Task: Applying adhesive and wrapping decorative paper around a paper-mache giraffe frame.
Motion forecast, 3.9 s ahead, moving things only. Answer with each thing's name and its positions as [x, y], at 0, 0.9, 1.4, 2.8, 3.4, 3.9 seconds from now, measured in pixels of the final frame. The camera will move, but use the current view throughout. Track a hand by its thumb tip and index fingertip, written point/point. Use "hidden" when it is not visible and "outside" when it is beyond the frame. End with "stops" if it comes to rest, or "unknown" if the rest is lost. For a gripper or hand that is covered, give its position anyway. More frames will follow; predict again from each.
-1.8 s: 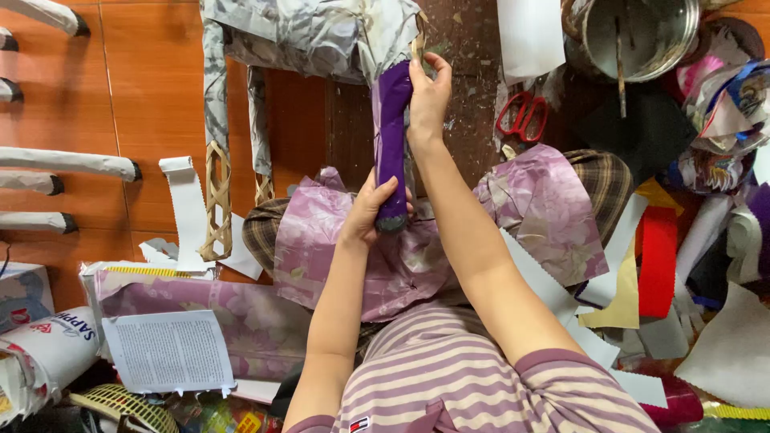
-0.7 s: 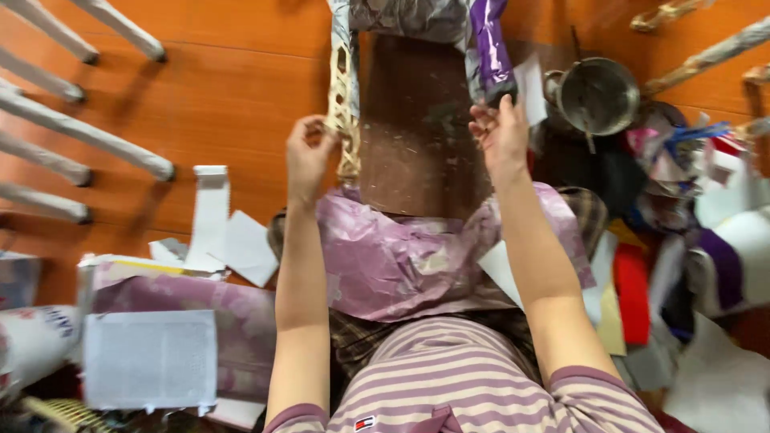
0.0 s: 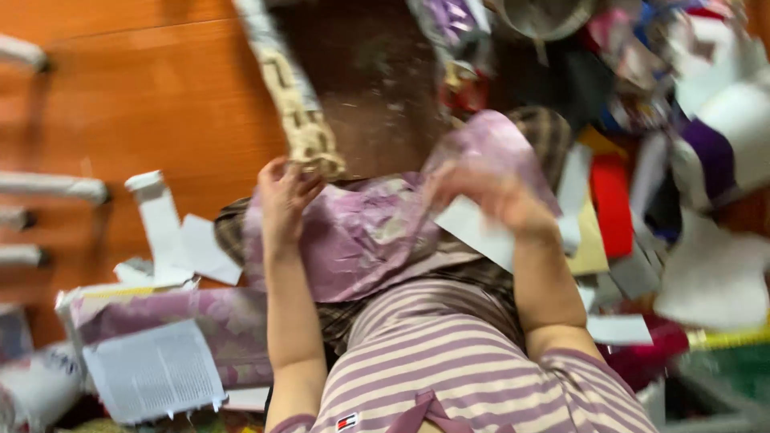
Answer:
paper-mache giraffe frame: [271, 60] outside stops
black paper piece: hidden [569, 67] [603, 49] [392, 171] [383, 203] [326, 166]
left hand: [300, 172]/[286, 161] [405, 186]/[411, 177] [404, 178]/[409, 171] [358, 181]/[361, 160] [348, 207]/[340, 191] [337, 202]/[312, 183]
right hand: [514, 223]/[437, 205] [589, 114]/[584, 124] [593, 94]/[603, 94] [613, 110]/[612, 97] [399, 178]/[399, 165] [360, 162]/[365, 158]

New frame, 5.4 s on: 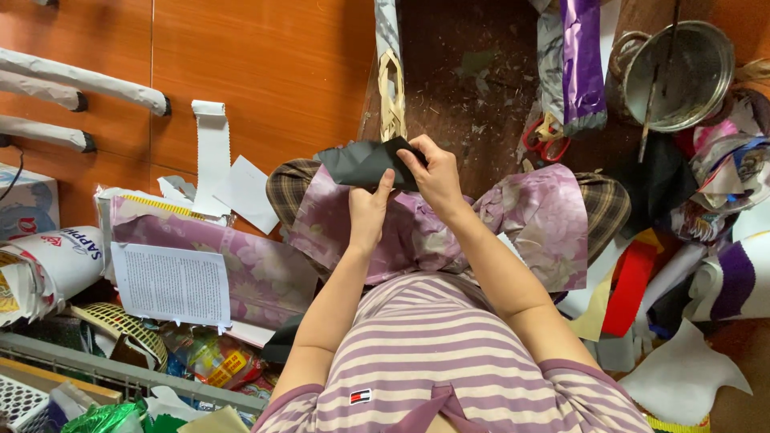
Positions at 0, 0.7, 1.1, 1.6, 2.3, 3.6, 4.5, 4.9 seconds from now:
paper-mache giraffe frame: [387, 42] [386, 53] [382, 51] [386, 49] [392, 48] outside outside outside
black paper piece: [367, 165] [397, 165] [399, 161] [401, 158] [394, 160] [393, 172] [407, 158] [413, 161]
purple paper strip with white back: [510, 247] [510, 247] [510, 247] [510, 247] hidden [535, 277] [632, 115] [675, 108]
left hand: [399, 173]/[381, 165] [406, 135]/[377, 113] [418, 144]/[381, 101] [417, 134]/[386, 105] [409, 131]/[386, 108] [412, 155]/[402, 129] [427, 142]/[413, 126] [432, 141]/[420, 126]
right hand: [397, 151]/[401, 154] [395, 141]/[400, 142] [432, 129]/[423, 130] [406, 150]/[413, 152] [400, 148]/[400, 140] [533, 262]/[530, 260] [633, 62]/[628, 58] [658, 77]/[664, 62]

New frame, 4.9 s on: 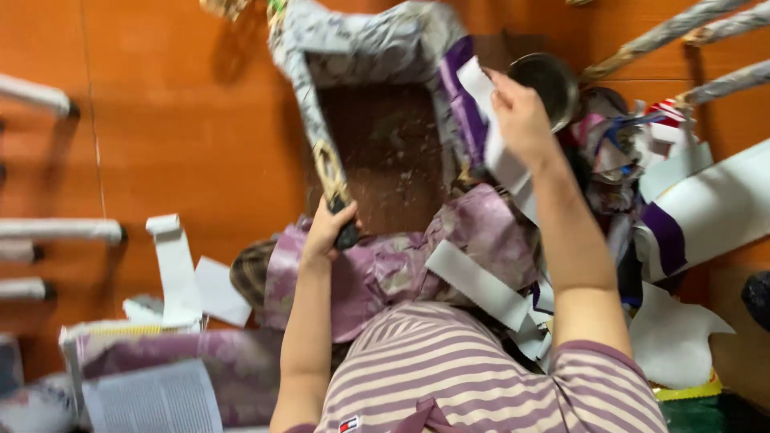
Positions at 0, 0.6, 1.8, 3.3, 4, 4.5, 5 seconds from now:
paper-mache giraffe frame: [367, 42] [305, 131] [306, 140] [348, 91] [356, 85] [355, 84] [364, 73]
black paper piece: [344, 226] [339, 244] [339, 244] hidden [335, 243] [322, 261] [322, 261]
purple paper strip with white back: [496, 126] [393, 209] [385, 204] [303, 139] [331, 177] [310, 168] [309, 172]
left hand: [353, 205]/[341, 195] [282, 227]/[303, 218] [327, 232]/[322, 216] [355, 159]/[352, 149] [345, 211]/[323, 197] [334, 212]/[304, 187] [278, 219]/[262, 217]
right hand: [491, 106]/[489, 95] [337, 236]/[317, 221] [346, 219]/[360, 237] [322, 226]/[337, 195] [348, 205]/[348, 219] [307, 199]/[314, 198] [308, 202]/[314, 194]

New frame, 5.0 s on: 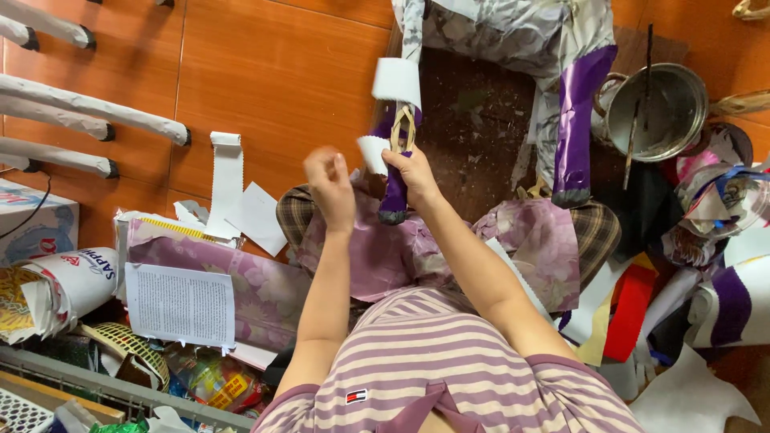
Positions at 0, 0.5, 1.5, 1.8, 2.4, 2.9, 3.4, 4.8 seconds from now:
paper-mache giraffe frame: [493, 30] [489, 32] [491, 38] [495, 32] [505, 35] [484, 25] [490, 20] [508, 17]
purple paper strip with white back: [393, 120] [341, 102] [428, 145] [389, 146] [457, 107] [405, 117] [389, 130] [399, 123]
left hand: [348, 158]/[335, 151] [365, 119]/[342, 91] [418, 167]/[394, 123] [433, 170]/[395, 126] [449, 134]/[427, 77] [411, 130]/[383, 97] [417, 145]/[380, 95] [428, 138]/[398, 74]
right hand: [382, 151]/[389, 145] [383, 162]/[414, 124] [398, 121]/[401, 116] [403, 111]/[392, 112] [418, 133]/[424, 139] [419, 125]/[411, 139] [390, 99]/[388, 104] [402, 71]/[397, 80]

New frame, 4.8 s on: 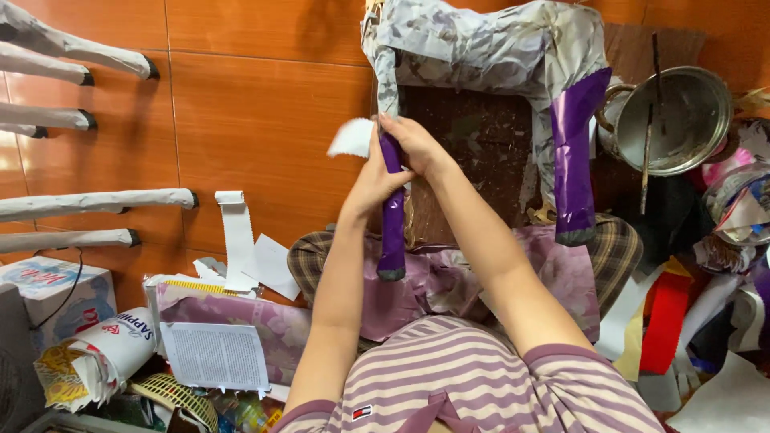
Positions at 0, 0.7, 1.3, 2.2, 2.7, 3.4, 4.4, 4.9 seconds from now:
paper-mache giraffe frame: [475, 51] [481, 46] [470, 54] [473, 58] [475, 60] [454, 61] [465, 42] [464, 45]
purple paper strip with white back: [387, 162] [392, 175] [384, 175] [396, 173] [396, 177] [387, 169] [392, 129] [390, 163]
wooden glue stick: [647, 156] [647, 156] [627, 156] [420, 157] [415, 142] [602, 151] [632, 155] [632, 155]
left hand: [414, 175]/[378, 119] [388, 124]/[351, 85] [386, 117]/[388, 95] [372, 129]/[365, 103] [377, 151]/[363, 105] [364, 120]/[364, 94] [397, 123]/[372, 105] [398, 147]/[351, 111]
right hand: [383, 113]/[382, 120] [530, 153]/[530, 143] [621, 206]/[623, 179] [453, 193]/[442, 173] [448, 180]/[433, 166] [598, 182]/[601, 164] [409, 123]/[414, 121] [365, 107]/[375, 114]

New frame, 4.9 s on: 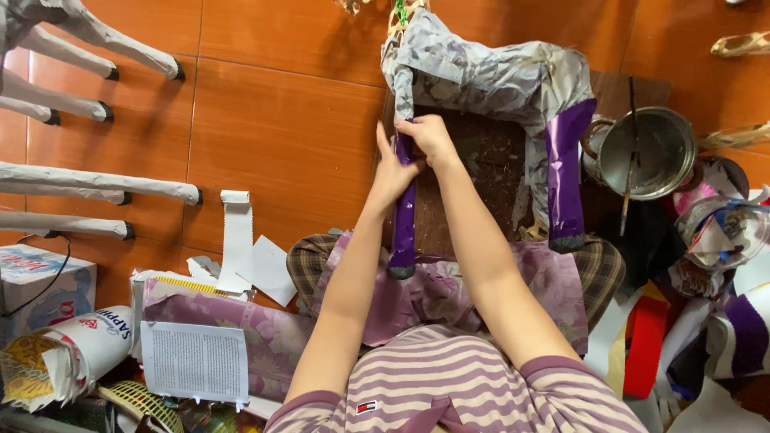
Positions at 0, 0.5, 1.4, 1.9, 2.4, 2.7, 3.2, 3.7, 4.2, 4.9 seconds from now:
paper-mache giraffe frame: [487, 78] [488, 80] [490, 71] [440, 61] [353, 73] [355, 65] [349, 73] stops
purple paper strip with white back: [405, 180] [405, 184] [417, 165] [473, 148] [433, 165] stops
black paper piece: hidden hidden hidden hidden [659, 239] [659, 239] [660, 235] [669, 243] [530, 246] [468, 196]
left hand: [422, 162]/[380, 125] [389, 143]/[402, 141] [411, 122]/[382, 93] [356, 184]/[385, 176] [433, 188]/[405, 157] [410, 172]/[397, 157] [380, 197]/[378, 188] [443, 266]/[442, 266] [518, 240]/[521, 224] [443, 188]/[451, 188]
right hand: [392, 124]/[400, 132] [425, 121]/[401, 131] [402, 192]/[404, 191] [514, 168]/[472, 190] [561, 226]/[561, 224] [661, 266]/[663, 268] [671, 253]/[683, 260] [677, 256]/[692, 268] [536, 245]/[537, 237] [491, 273]/[502, 265]

